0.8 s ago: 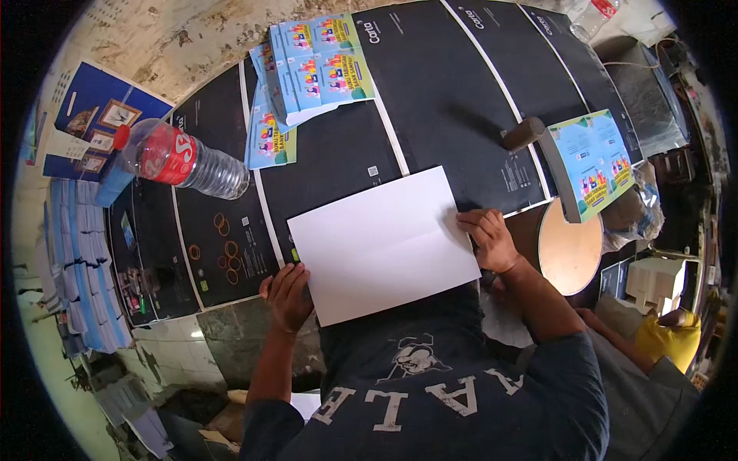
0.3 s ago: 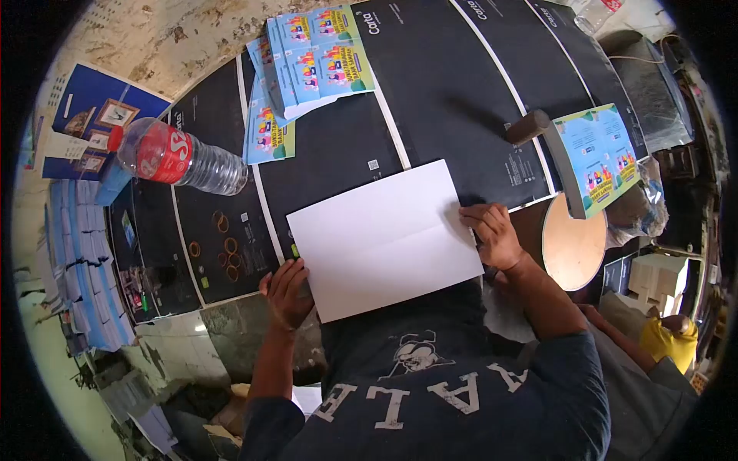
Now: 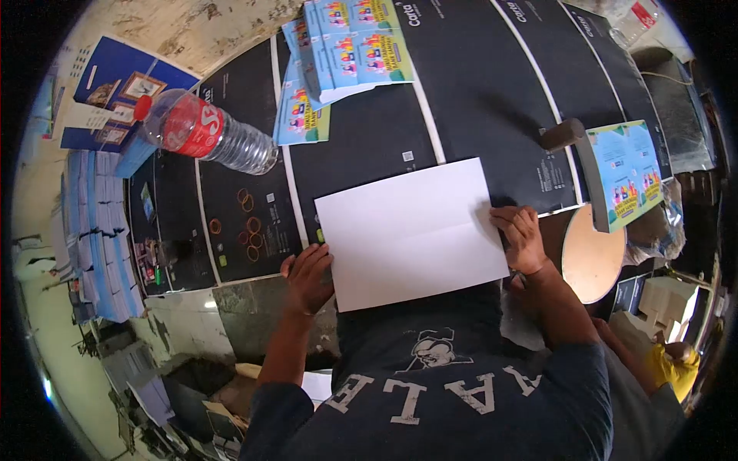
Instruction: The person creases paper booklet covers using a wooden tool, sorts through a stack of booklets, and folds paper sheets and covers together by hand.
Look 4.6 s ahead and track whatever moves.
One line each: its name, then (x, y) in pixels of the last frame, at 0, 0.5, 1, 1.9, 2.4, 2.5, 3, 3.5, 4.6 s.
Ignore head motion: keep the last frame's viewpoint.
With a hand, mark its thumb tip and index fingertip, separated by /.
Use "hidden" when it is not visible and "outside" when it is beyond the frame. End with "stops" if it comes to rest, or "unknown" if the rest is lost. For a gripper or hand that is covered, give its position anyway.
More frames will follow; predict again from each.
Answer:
paper sheets with printed booklet cover: (411, 235) (403, 200) (414, 196) (423, 192) (424, 195) (424, 195) (427, 196) (427, 200) (404, 193)
left hand: (338, 269)/(330, 258) (334, 240)/(317, 242) (339, 226)/(320, 197) (361, 211)/(425, 196) (341, 221)/(423, 200) (341, 221)/(424, 199) (346, 224)/(422, 201) (350, 220)/(401, 203) (358, 212)/(385, 191)
right hand: (501, 236)/(495, 218) (472, 204)/(502, 211) (469, 199)/(500, 207) (468, 198)/(497, 211) (465, 195)/(498, 213) (466, 195)/(499, 213) (471, 191)/(495, 190) (423, 182)/(431, 154) (385, 209)/(395, 160)

